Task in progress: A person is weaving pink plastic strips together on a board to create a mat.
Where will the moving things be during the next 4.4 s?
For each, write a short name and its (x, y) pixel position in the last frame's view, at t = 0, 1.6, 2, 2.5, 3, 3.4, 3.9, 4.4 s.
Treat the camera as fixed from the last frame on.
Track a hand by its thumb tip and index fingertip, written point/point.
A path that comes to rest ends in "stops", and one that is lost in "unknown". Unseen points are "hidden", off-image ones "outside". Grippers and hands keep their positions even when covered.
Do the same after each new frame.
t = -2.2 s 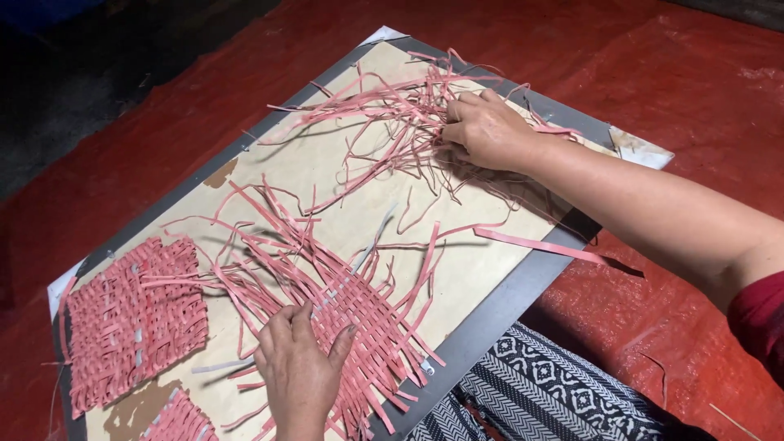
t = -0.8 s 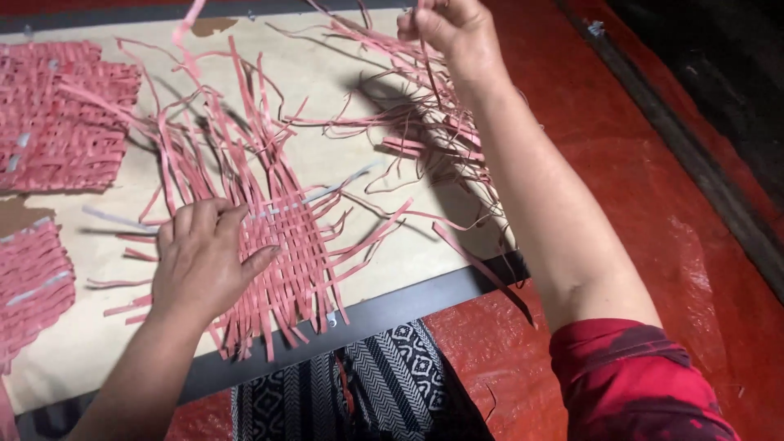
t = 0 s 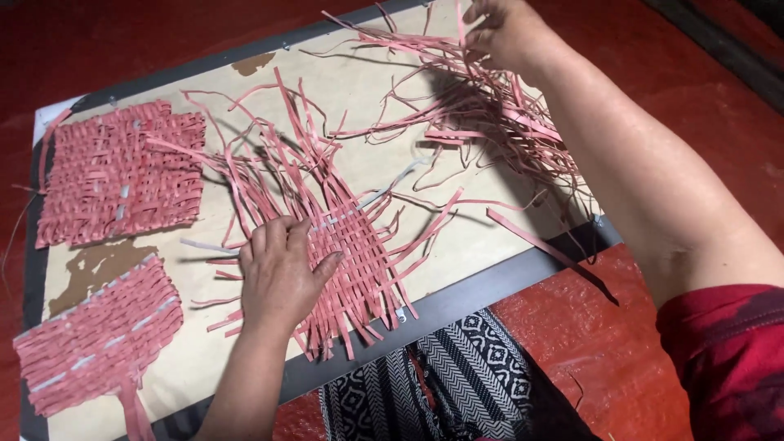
long pink plastic strip: (461, 25) hidden (406, 313) (379, 334) (300, 384) outside (31, 369) (56, 205)
tangled pile of pink strips: (496, 98) (521, 110) (499, 149) stops
left hand: (340, 255)/(307, 221) (336, 250)/(306, 221) (417, 336)/(402, 312) (365, 359)/(362, 337) (265, 417)/(282, 388) outside (132, 371)/(177, 362) (241, 258)/(257, 245)
right hand: (467, 37)/(465, 25) (492, 62)/(480, 50) (414, 317)/(417, 314) (410, 311)/(395, 315) (451, 218)/(451, 198) (437, 252)/(401, 212) (488, 220)/(446, 169) (403, 133)/(382, 109)

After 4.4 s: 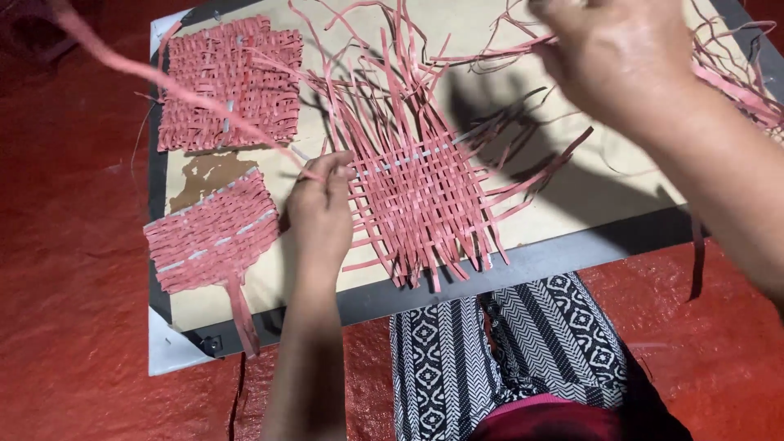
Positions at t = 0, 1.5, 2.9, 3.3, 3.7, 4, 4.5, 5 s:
long pink plastic strip: (190, 96) (301, 75) (449, 169) (452, 167) (449, 173) (447, 173) (517, 94) (362, 173)
left hand: (340, 172)/(354, 162) (355, 152)/(357, 145) (381, 237)/(373, 206) (366, 208)/(357, 182) (366, 206)/(359, 182) (366, 204)/(363, 178) (332, 245)/(334, 224) (365, 218)/(372, 210)
right hand: (527, 50)/(509, 17) (469, 49)/(448, 37) (473, 168)/(457, 177) (473, 167)/(455, 174) (473, 176)/(455, 183) (472, 176)/(455, 183) (522, 113)/(489, 138) (311, 42)/(285, 81)

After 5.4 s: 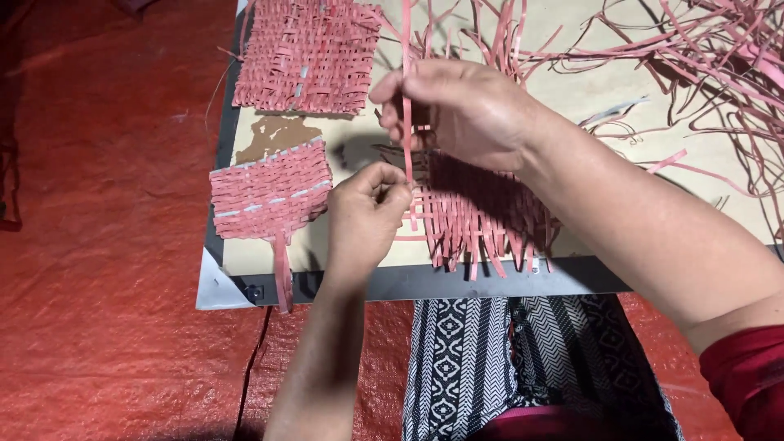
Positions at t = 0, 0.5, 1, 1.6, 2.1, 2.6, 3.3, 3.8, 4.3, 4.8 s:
long pink plastic strip: (407, 104) (406, 110) (420, 74) (434, 80) (433, 84) (428, 90) (421, 88) (407, 119) (403, 135) (404, 137)
left hand: (402, 189)/(408, 193) (409, 161)/(410, 165) (399, 125)/(407, 117) (386, 146)/(386, 137) (398, 135)/(392, 131) (408, 132)/(399, 130) (406, 153)/(404, 127) (401, 157)/(389, 112) (398, 154)/(375, 103) (369, 147)/(347, 118)
right hand: (402, 87)/(382, 99) (392, 68)/(387, 72) (415, 79)/(417, 84) (437, 78)/(436, 79) (435, 83)/(432, 81) (420, 95)/(424, 88) (412, 105)/(425, 61) (407, 137)/(396, 127) (408, 144)/(390, 138) (411, 139)/(410, 134)

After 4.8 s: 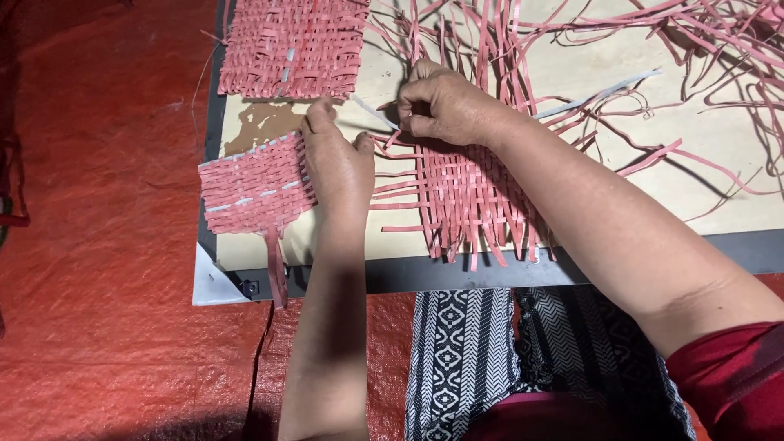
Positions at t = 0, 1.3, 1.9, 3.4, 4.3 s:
long pink plastic strip: (399, 125) (403, 115) (403, 118) (396, 143) (394, 147)
left hand: (362, 137)/(337, 107) (386, 139)/(380, 132) (389, 135)/(379, 126) (383, 159)/(382, 126) (377, 184)/(374, 185)
right hand: (407, 127)/(406, 121) (414, 119)/(411, 114) (413, 121)/(411, 117) (401, 162)/(402, 132) (395, 161)/(399, 139)

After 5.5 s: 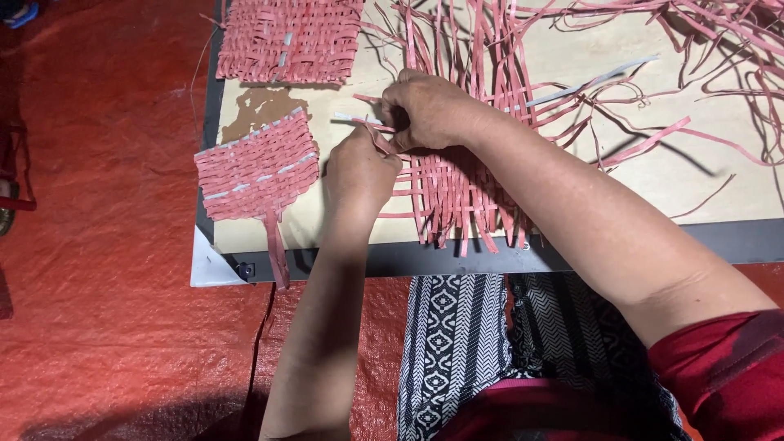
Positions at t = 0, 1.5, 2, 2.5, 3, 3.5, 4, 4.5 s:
long pink plastic strip: (394, 129) (381, 116) (381, 119) stops
left hand: (385, 155)/(384, 153) (385, 198)/(372, 166) (381, 197)/(369, 170) (368, 190)/(359, 185) (364, 186)/(357, 183) (372, 189)/(355, 171) (371, 194)/(351, 189) (376, 175)/(370, 190)
right hand: (395, 151)/(392, 125) (403, 180)/(398, 172) (400, 182)/(404, 174) (405, 164)/(402, 164) (403, 177)/(403, 166) stops

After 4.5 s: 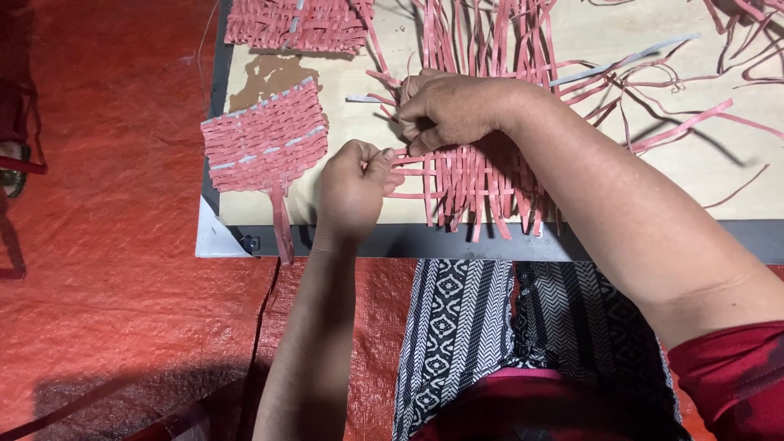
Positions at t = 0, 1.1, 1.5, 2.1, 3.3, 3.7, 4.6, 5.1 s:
long pink plastic strip: (394, 98) (396, 99) (401, 104) (401, 110) (400, 119) (401, 121) (398, 121) (408, 123)
left hand: (388, 152)/(382, 167) (389, 181)/(369, 155) (402, 204)/(393, 184) (381, 198)/(384, 195) (392, 201)/(384, 199) (384, 208)/(386, 190) (398, 222)/(409, 216) (416, 234)/(417, 226)
right hand: (415, 156)/(419, 142) (410, 155)/(412, 149) (414, 181)/(408, 146) (400, 180)/(401, 145) (397, 179)/(406, 146) (401, 181)/(407, 145) (425, 121)/(386, 116) (429, 115)/(399, 124)

